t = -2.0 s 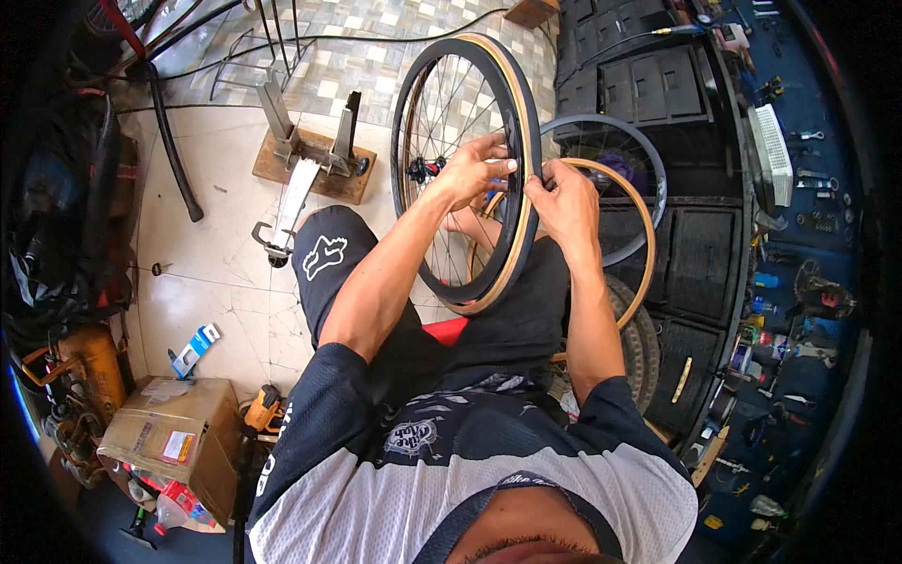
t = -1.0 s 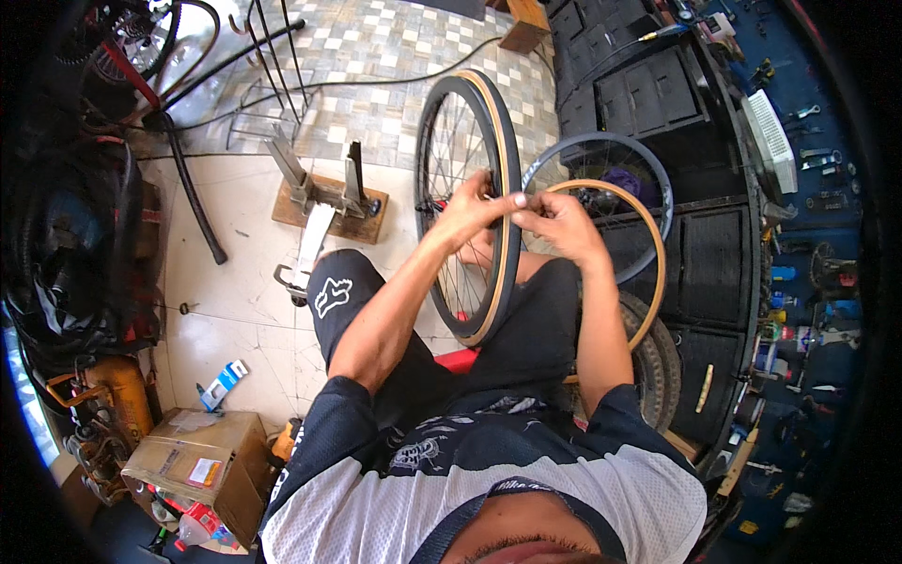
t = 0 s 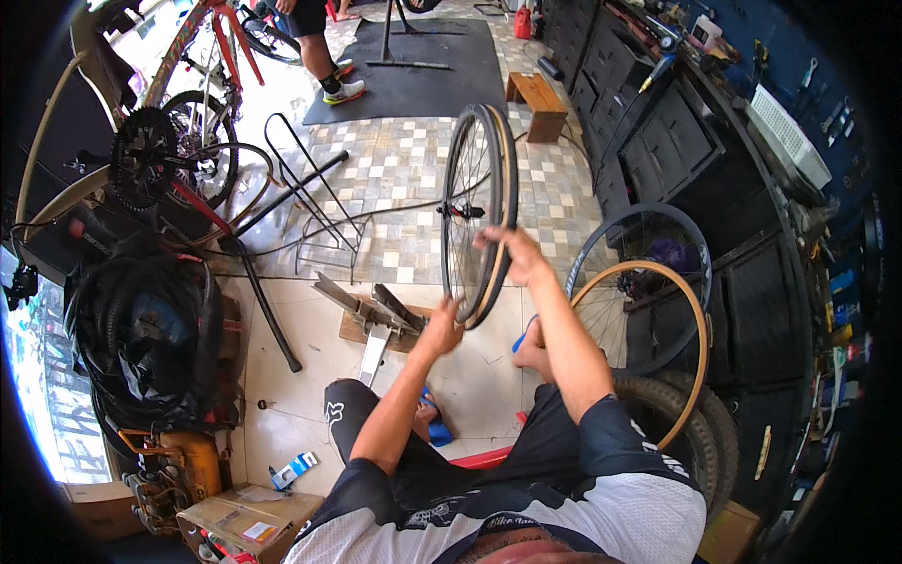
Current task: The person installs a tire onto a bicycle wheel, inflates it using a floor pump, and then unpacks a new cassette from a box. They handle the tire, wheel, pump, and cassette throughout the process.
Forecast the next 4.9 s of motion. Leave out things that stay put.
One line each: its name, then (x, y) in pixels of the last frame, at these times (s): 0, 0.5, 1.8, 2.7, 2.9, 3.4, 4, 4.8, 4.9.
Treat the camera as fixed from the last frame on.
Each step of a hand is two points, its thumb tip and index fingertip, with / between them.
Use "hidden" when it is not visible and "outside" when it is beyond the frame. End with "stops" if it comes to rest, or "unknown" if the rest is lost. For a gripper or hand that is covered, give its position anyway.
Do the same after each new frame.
black bicycle wheel with tan-wall tire: (478, 213) (478, 252) (467, 278) (502, 276) (502, 275) (505, 278) (513, 279) (506, 270) (508, 273)
left hand: (465, 325)/(461, 295) (499, 205)/(473, 198) (522, 282)/(489, 258) (495, 263)/(494, 238) (502, 260)/(501, 233) (456, 260)/(453, 235) (424, 275)/(421, 254) (519, 254)/(515, 229) (501, 248)/(497, 230)
right hand: (488, 227)/(482, 223) (467, 364)/(465, 341) (480, 258)/(504, 244) (530, 271)/(536, 249) (534, 266)/(542, 246) (536, 272)/(545, 249) (528, 262)/(536, 238) (535, 255)/(543, 236) (546, 255)/(551, 235)

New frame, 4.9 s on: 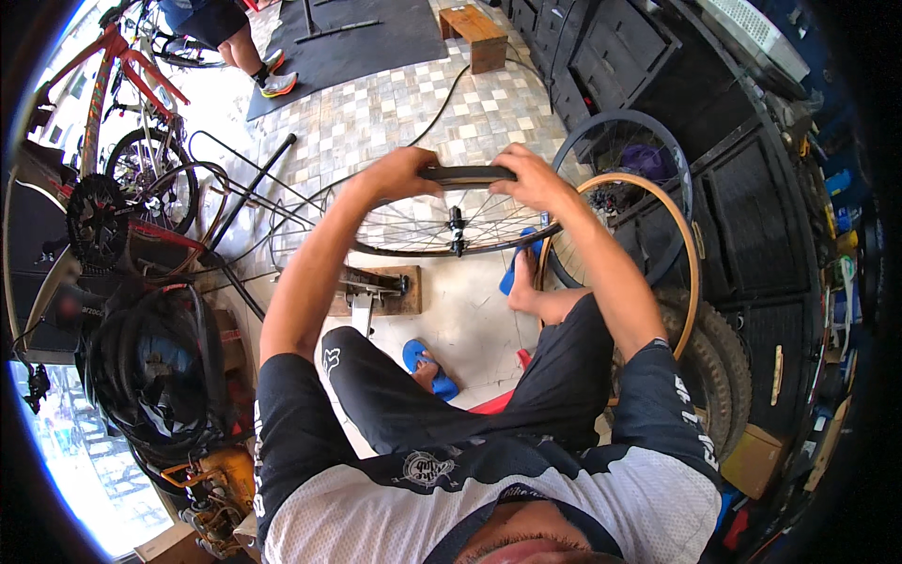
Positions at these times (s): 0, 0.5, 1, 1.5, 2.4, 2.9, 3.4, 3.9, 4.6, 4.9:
black bicycle wheel with tan-wall tire: (455, 219) (472, 213) (461, 207) (442, 220) (447, 224) (450, 217) (456, 225) stops
left hand: (440, 196)/(434, 177) (412, 202)/(405, 182) (406, 186)/(403, 169) (388, 196)/(382, 180) (400, 193)/(394, 176) (408, 178)/(401, 168) (389, 201)/(378, 189) (383, 205)/(371, 194) (359, 223)/(346, 216) (360, 228)/(344, 226)
right hand: (491, 191)/(493, 169) (447, 186)/(451, 168) (527, 184)/(527, 158) (556, 215)/(559, 195) (476, 185)/(477, 167) (482, 169)/(486, 155) (514, 185)/(517, 165) (522, 185)/(529, 167) (551, 195)/(562, 178) (555, 199)/(569, 185)

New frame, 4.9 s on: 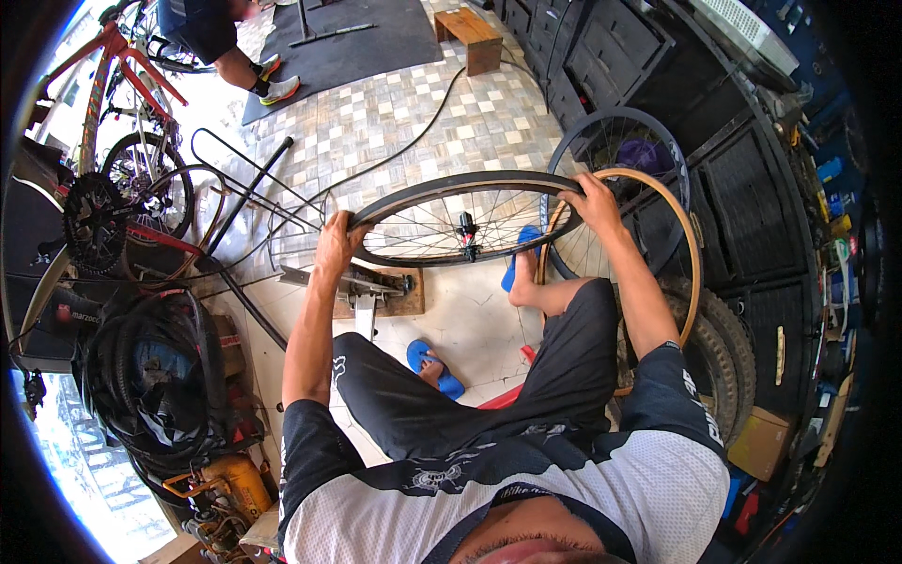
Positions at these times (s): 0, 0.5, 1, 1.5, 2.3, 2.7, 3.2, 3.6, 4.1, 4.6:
black bicycle wheel with tan-wall tire: (467, 223) (466, 233) (460, 204) (462, 95) (406, 135) (389, 133) (431, 187) (463, 216) (488, 242) (494, 261)
left hand: (368, 224)/(352, 222) (354, 248)/(345, 239) (330, 222)/(333, 218) (248, 206)/(279, 212) (176, 292)/(207, 273) (161, 278)/(187, 257) (166, 279)/(200, 274) (196, 261)/(224, 251) (187, 234)/(215, 232) (169, 225)/(205, 217)
right hand: (561, 193)/(574, 180) (578, 214)/(581, 207) (593, 181)/(590, 174) (687, 153)/(657, 154) (707, 154)/(680, 134) (722, 121)/(689, 105) (734, 128)/(697, 108) (729, 122)/(703, 113) (729, 117)/(706, 129) (725, 80)/(704, 93)

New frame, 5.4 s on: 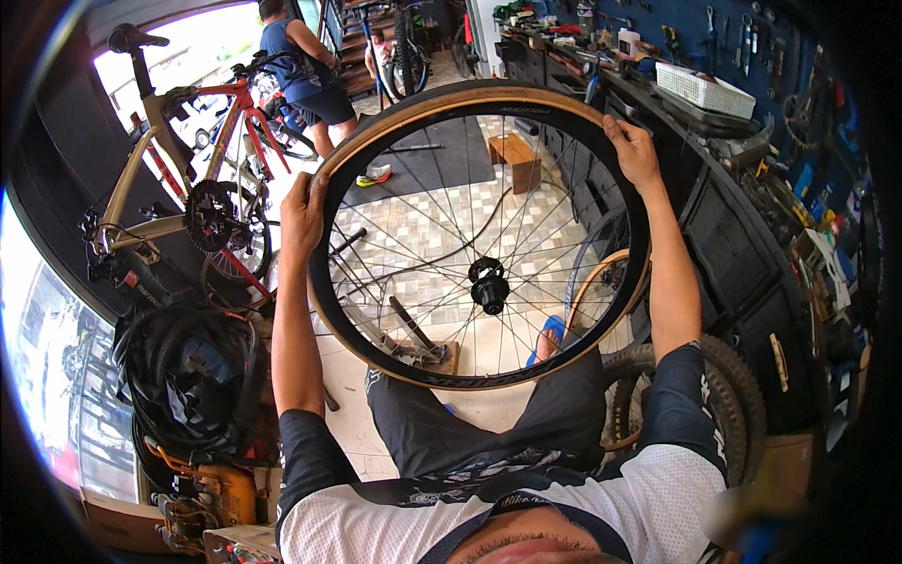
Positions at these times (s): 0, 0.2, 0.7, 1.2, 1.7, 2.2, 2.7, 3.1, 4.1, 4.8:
left hand: (325, 174)/(316, 192) (319, 165)/(313, 184) (319, 162)/(314, 181) (427, 119)/(406, 90) (431, 111)/(395, 117) (522, 99)/(484, 80) (518, 69)/(483, 82) (513, 76)/(469, 90) (426, 74)/(403, 103) (370, 138)/(363, 115)
right hand: (602, 118)/(604, 137) (597, 118)/(599, 131) (589, 110)/(589, 128) (592, 113)/(596, 130) (593, 114)/(597, 131) (567, 119)/(578, 116) (550, 102)/(553, 119) (544, 107)/(558, 133) (436, 70)/(468, 88) (426, 129)/(421, 77)

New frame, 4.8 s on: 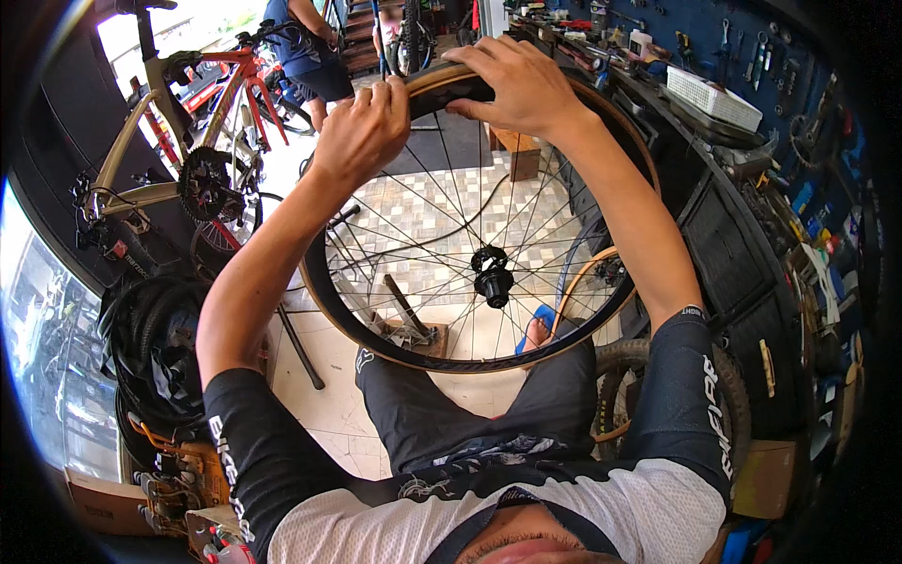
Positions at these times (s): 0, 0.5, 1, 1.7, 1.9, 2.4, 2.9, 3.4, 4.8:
left hand: (392, 107)/(387, 83) (417, 112)/(429, 81) (410, 138)/(387, 99) (341, 187)/(316, 166) (354, 193)/(320, 165) (329, 192)/(324, 182) (320, 182)/(323, 193) (328, 165)/(335, 190) (359, 86)/(359, 111)
right hand: (452, 104)/(452, 52) (466, 95)/(469, 58) (461, 116)/(468, 73) (480, 102)/(476, 50) (482, 107)/(488, 58) (473, 111)/(489, 53) (336, 168)/(357, 137) (336, 156)/(355, 130) (356, 85)/(395, 91)

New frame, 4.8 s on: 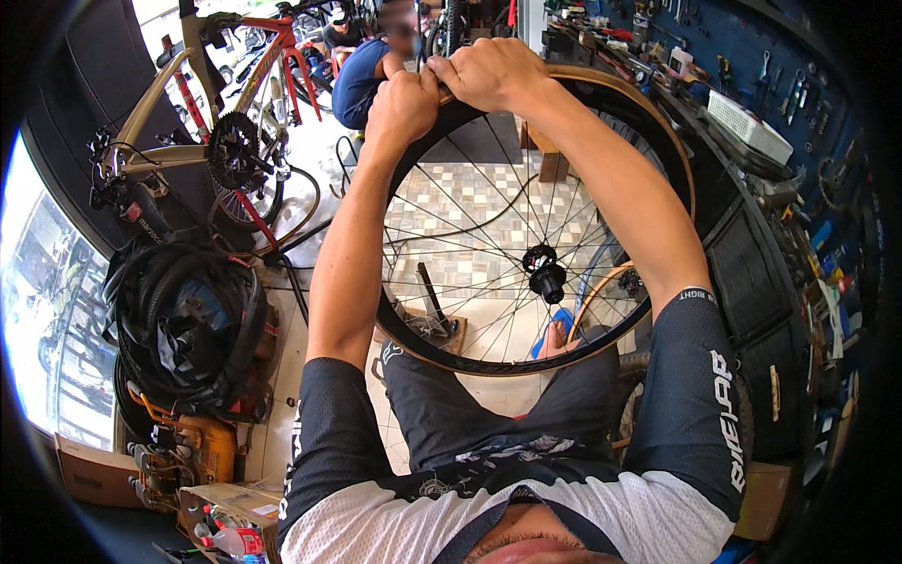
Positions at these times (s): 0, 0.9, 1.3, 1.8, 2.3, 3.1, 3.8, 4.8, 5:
black bicycle wheel with tan-wall tire: (538, 250) (544, 248) (545, 251) (545, 250) (546, 252) (541, 251) (539, 248) (553, 223) (572, 223)
left hand: (427, 66)/(420, 92) (483, 65)/(461, 85) (518, 64)/(488, 77) (520, 95)/(481, 80) (518, 114)/(486, 73) (548, 70)/(512, 86) (413, 177)/(378, 176) (432, 327)/(444, 327) (478, 341)/(478, 335)
right hand: (429, 64)/(464, 78) (566, 65)/(566, 65) (566, 69)/(563, 67) (555, 99)/(570, 61) (552, 109)/(573, 61) (604, 125)/(627, 98) (604, 120)/(621, 94) (669, 124)/(691, 104) (699, 140)/(725, 131)

